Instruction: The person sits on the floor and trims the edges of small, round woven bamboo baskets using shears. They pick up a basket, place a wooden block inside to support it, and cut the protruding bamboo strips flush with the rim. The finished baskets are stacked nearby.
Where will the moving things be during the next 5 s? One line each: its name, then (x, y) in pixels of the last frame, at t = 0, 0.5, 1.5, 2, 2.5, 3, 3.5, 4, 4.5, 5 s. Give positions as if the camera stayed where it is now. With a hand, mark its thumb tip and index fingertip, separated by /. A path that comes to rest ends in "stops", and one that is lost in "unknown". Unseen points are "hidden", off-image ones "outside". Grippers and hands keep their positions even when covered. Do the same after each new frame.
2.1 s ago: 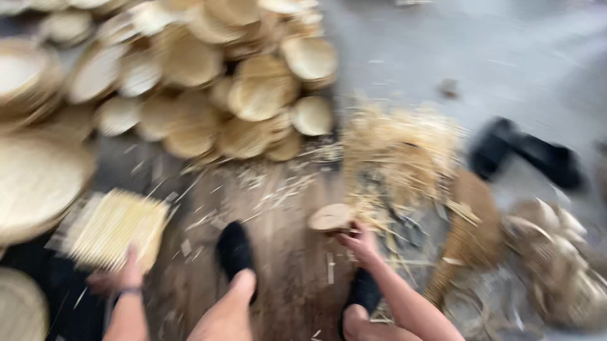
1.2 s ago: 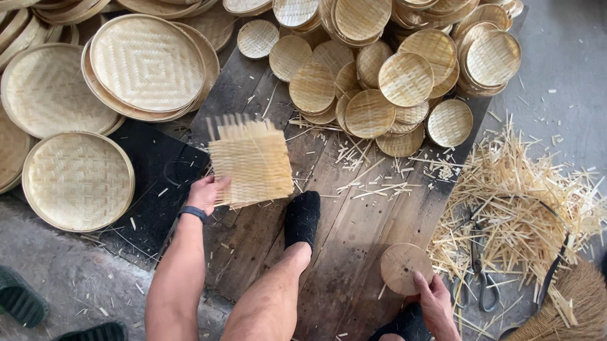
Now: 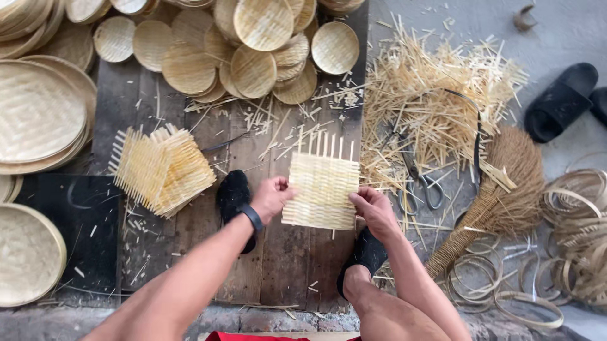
thin bamboo ring: hidden hidden hidden (390, 232) (363, 267) (349, 228) (344, 212) (336, 192) (325, 201) (326, 196)
left hand: (295, 190)/(294, 184) (301, 191)/(297, 185) (297, 171)/(291, 161) (386, 211)/(388, 208) (351, 189)/(348, 230) (332, 181)/(342, 198) (328, 176)/(322, 191) (312, 163)/(313, 171) (303, 193)/(300, 189) (303, 191)/(298, 187)
right hand: (354, 193)/(350, 194) (347, 194)/(350, 194) (460, 282)/(463, 281) (407, 230)/(409, 217) (357, 235)/(354, 224) (372, 205)/(365, 199) (371, 185)/(377, 206) (370, 193)/(368, 198) (350, 198)/(353, 195) (349, 192)/(353, 190)

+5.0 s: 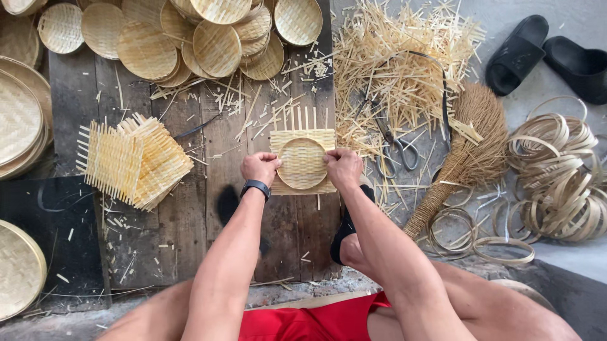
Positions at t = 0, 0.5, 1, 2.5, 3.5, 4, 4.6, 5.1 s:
square woven bamboo mat: (303, 162) (303, 162) (303, 166) (311, 155) (309, 168) (314, 143) (311, 163) (311, 150)
round wooden block with handle: hidden hidden hidden hidden hidden (311, 151) (306, 163) (318, 153)
thin bamboo ring: (303, 164) (303, 166) (304, 171) (310, 163) (309, 170) (310, 144) (302, 163) (314, 152)
metal shears: (391, 144) (391, 144) (391, 144) (391, 144) (391, 144) (391, 144) (394, 152) (400, 161)
left hand: (278, 161)/(273, 158) (279, 164)/(274, 159) (281, 165)/(276, 162) (305, 150)/(306, 140) (308, 144)/(304, 150) (307, 154)/(306, 138) (321, 181)/(305, 149) (319, 170)/(329, 145)
right hand: (325, 156)/(329, 153) (326, 159)/(330, 156) (327, 163)/(331, 160) (321, 156)/(329, 157) (315, 148)/(325, 155) (409, 129)/(416, 129) (392, 176)/(404, 160) (381, 182)/(388, 182)

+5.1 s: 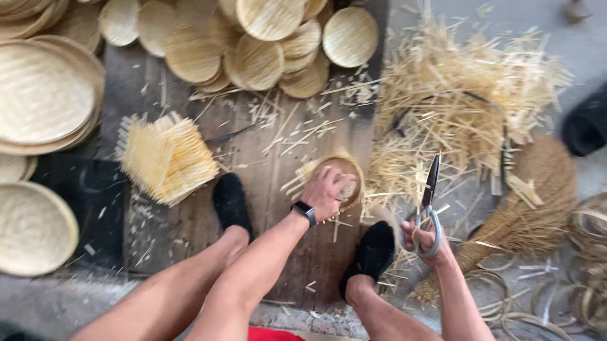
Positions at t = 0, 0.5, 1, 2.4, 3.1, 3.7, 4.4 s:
square woven bamboo mat: (327, 183) (331, 177) (331, 180) (342, 209) (342, 211) (344, 213) (335, 209)
round wooden block with handle: (340, 183) (338, 180) (338, 183) (349, 212) (346, 212) (346, 211) (337, 204)
thin bamboo ring: (337, 181) (335, 177) (337, 181) (347, 209) (346, 208) (347, 208) (337, 204)
metal shears: (426, 208) (381, 202) (388, 201) (416, 198) stops
left hand: (338, 199)/(352, 178) (354, 195)/(327, 165) (349, 199)/(333, 167) (331, 190)/(332, 190) (335, 194)/(332, 188) (337, 194)/(334, 185) (316, 199)/(315, 198)
right hand: (401, 226)/(409, 227) (377, 217)/(404, 209) (394, 210)/(409, 206) (368, 203)/(366, 194) (361, 197)/(365, 196) (361, 198)/(366, 194) (348, 217)/(352, 217)

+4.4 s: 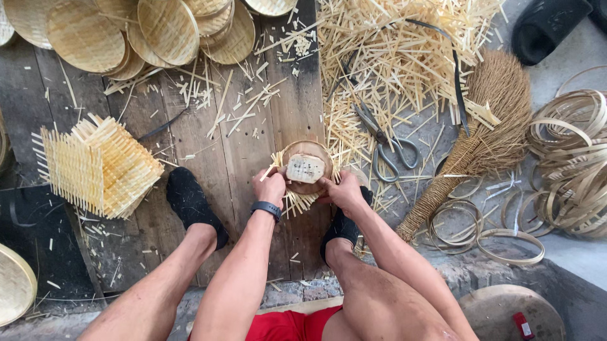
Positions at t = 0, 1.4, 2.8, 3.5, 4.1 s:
square woven bamboo mat: (305, 174) (301, 169) (300, 157) (299, 151) (296, 153)
round wooden block with handle: (306, 168) (301, 166) (300, 158) (298, 153) (297, 154)
thin bamboo ring: (306, 168) (301, 165) (301, 157) (300, 152) (297, 153)
metal shears: (383, 142) (383, 142) (335, 130) (345, 145) (351, 148)
left hand: (283, 169)/(283, 168) (289, 181)/(286, 182) (303, 178)/(307, 149) (304, 173)/(296, 140) (306, 165)/(278, 138)
right hand: (320, 178)/(325, 178) (315, 177)/(320, 179) (323, 150)/(341, 143) (338, 157)/(359, 152) (364, 152)/(378, 149)

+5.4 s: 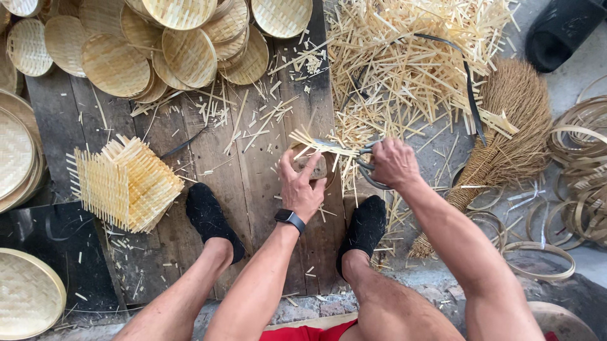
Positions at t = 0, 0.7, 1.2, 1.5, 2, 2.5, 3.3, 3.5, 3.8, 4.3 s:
square woven bamboo mat: (309, 165) (310, 163) (310, 167) (310, 168) (313, 172) (314, 171) (323, 173) (323, 175) (324, 175) (316, 173)
round wooden block with handle: (310, 166) (312, 165) (311, 168) (311, 168) (314, 173) (316, 172) (322, 175) (322, 175) (324, 170) (316, 170)
thin bamboo ring: (309, 166) (310, 164) (310, 167) (310, 168) (313, 172) (314, 171) (323, 173) (323, 175) (324, 175) (316, 173)
metal shears: (358, 154) (361, 153) (360, 154) (361, 151) (364, 151) (380, 133) (418, 123) stops
left hand: (326, 180)/(318, 153) (324, 185)/(331, 168) (326, 181)/(304, 151) (319, 183)/(310, 151) (312, 191)/(321, 161) (317, 188)/(319, 160) (308, 150)/(308, 149) (308, 151)/(306, 150) (301, 159)/(302, 158) (300, 182)/(306, 177)
right hand: (373, 159)/(384, 154) (372, 161)/(390, 150) (372, 164)/(390, 151) (377, 158)/(391, 152) (380, 156)/(389, 149) (394, 148)/(407, 148) (339, 159)/(340, 157) (339, 160)/(341, 158) (342, 172)/(341, 173) (335, 176)/(341, 180)

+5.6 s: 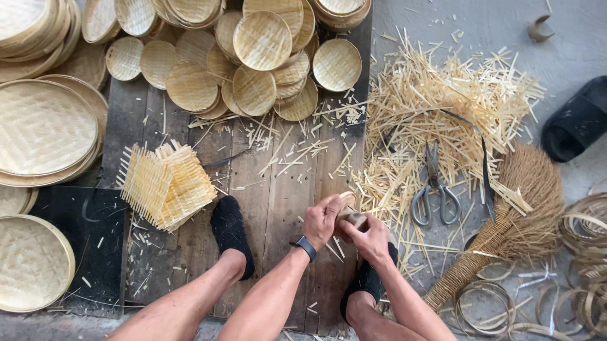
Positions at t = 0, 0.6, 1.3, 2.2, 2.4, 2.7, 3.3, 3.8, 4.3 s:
square woven bamboo mat: (343, 204) (272, 47) (272, 47) (272, 47) (272, 47) (272, 47) hidden hidden hidden
round wooden block with handle: (351, 223) (365, 218) (339, 205) hidden hidden hidden hidden hidden hidden
thin bamboo ring: (343, 204) (272, 47) (272, 47) (272, 47) (272, 47) (272, 47) hidden hidden hidden
square woven bamboo mat: (146, 183) (146, 183) (146, 183) (332, 204) (335, 202) (330, 202) (347, 202) (354, 204) (354, 204)
thin bamboo ring: hidden hidden hidden hidden hidden hidden hidden (496, 321) (398, 216)
left hand: (334, 196)/(337, 196) (303, 129)/(307, 142) (239, 169)/(224, 156) (335, 249)/(346, 231) (326, 218)/(314, 199) (308, 202)/(303, 198) (313, 199)/(303, 183) (297, 185)/(281, 168) (365, 190)/(377, 202)
right hand: (344, 223)/(355, 224) (374, 219)/(366, 218) (360, 214)/(355, 214) (364, 210)/(362, 210) (356, 210)/(358, 207) (353, 207)/(356, 204) (425, 232)/(429, 231) (493, 298)/(487, 304) (399, 278)/(393, 264)

